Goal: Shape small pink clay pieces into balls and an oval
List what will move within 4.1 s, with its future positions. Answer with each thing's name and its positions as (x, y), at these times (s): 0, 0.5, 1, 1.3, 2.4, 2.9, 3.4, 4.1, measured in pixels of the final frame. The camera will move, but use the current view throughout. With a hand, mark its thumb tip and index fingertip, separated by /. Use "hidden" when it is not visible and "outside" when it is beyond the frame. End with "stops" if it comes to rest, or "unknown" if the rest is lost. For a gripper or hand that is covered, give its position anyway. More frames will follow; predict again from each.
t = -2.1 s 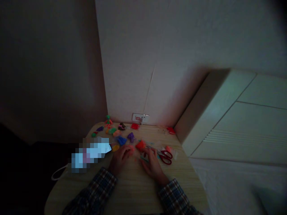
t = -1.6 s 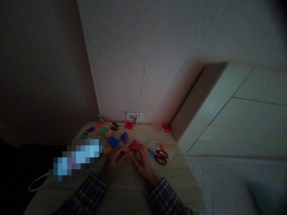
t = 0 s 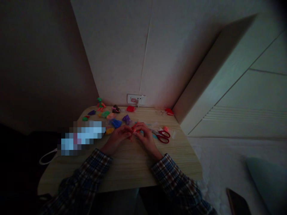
right hand: (130, 133)/(131, 126) (130, 135)/(131, 130) stops

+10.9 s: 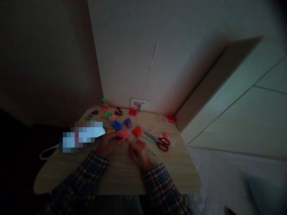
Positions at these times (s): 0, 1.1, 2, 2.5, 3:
left hand: (124, 138)/(123, 134) (125, 133)/(125, 127) (125, 136)/(124, 131) (125, 139)/(123, 133) (127, 143)/(126, 138)
right hand: (122, 151)/(123, 143) (123, 142)/(125, 135) (124, 143)/(125, 136) (126, 147)/(127, 140) (128, 146)/(130, 140)

